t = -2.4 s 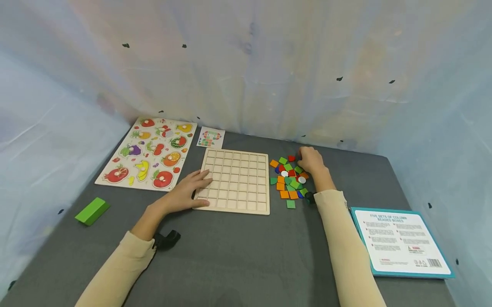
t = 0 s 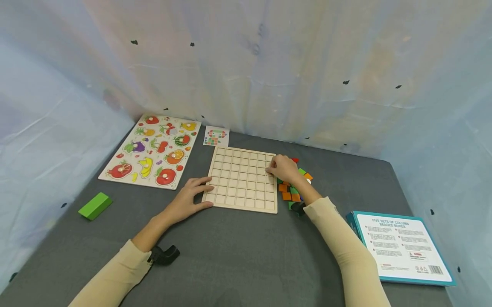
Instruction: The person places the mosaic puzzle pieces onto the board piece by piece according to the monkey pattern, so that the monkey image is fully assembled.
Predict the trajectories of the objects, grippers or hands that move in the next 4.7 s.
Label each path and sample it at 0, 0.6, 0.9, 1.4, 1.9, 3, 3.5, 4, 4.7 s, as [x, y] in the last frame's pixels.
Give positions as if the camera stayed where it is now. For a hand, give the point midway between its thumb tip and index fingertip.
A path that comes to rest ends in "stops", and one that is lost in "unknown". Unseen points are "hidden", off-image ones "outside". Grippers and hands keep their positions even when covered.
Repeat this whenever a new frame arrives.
orange square tile: [308, 177] [308, 177] [308, 177] [308, 177] hidden [293, 164] [261, 168] stops
right hand: [265, 171] [266, 169] [268, 180] [266, 181] [288, 173] [289, 164] [256, 167] [258, 167] [262, 174]

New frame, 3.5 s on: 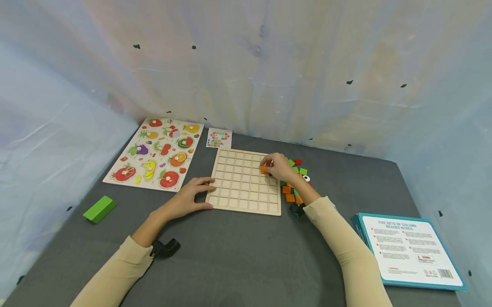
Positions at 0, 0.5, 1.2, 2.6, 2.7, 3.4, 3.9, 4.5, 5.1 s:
red quarter-circle tile: [298, 162] [298, 162] [298, 162] [298, 162] [298, 162] [298, 161] [282, 162] [264, 163] [265, 165]
right hand: [259, 168] [261, 168] [265, 176] [301, 173] [300, 172] [296, 162] [289, 156] [260, 160] [264, 161]

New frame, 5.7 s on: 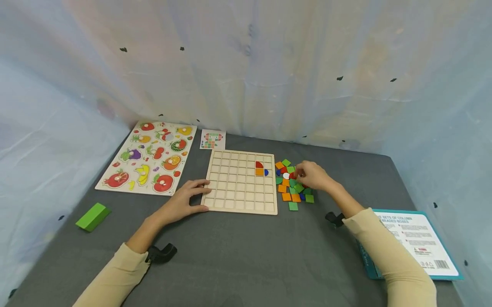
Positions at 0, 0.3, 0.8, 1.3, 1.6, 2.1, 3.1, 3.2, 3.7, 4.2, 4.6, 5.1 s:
red quarter-circle tile: hidden [305, 183] [290, 173] [258, 178] stops
right hand: [292, 178] [303, 184] [286, 172] [254, 177] [257, 183] [250, 198] [294, 173] [294, 173] [294, 177] [297, 177] [295, 181] [294, 186]

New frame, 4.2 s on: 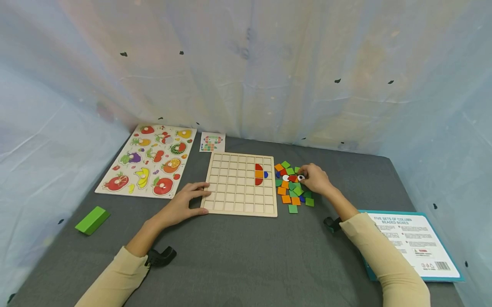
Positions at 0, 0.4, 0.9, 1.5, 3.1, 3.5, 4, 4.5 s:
round white eye tile: [301, 177] [301, 177] [301, 177] [301, 177] [301, 177] [300, 180] [263, 170] [251, 174]
right hand: [296, 179] [294, 182] [294, 188] [256, 178] [296, 178] [297, 181] [260, 168] [246, 172]

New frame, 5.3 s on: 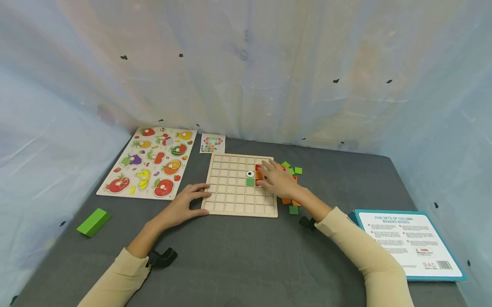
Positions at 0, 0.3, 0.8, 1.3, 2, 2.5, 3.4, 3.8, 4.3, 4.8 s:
light green square tile: [298, 171] [298, 170] [278, 161] [250, 166] stops
light green square tile: [286, 165] [286, 165] [286, 165] [286, 165] [286, 165] [285, 164] [242, 163] stops
light green square tile: [298, 197] [298, 197] [298, 197] [298, 197] [298, 197] [298, 197] hidden hidden hidden [263, 171]
right hand: [257, 175] [293, 169] [274, 161] [247, 164] [249, 171] [282, 162] [238, 162] [246, 167] [293, 197] [260, 170]

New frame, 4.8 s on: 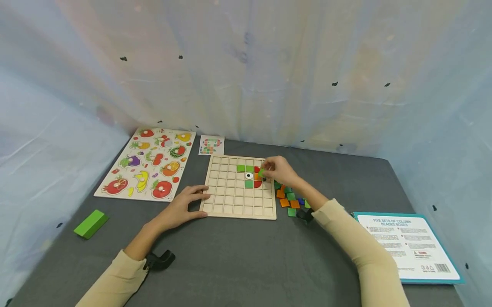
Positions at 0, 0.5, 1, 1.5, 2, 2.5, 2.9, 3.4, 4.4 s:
light green square tile: [262, 173] [233, 167] stops
red quarter-circle tile: [292, 181] [292, 181] [292, 181] [292, 181] [292, 181] [292, 180] [292, 182] [292, 184] [264, 163]
right hand: [259, 172] [227, 164] [231, 167] [242, 164] [292, 188] [292, 183] [290, 182] [291, 185] [260, 162]

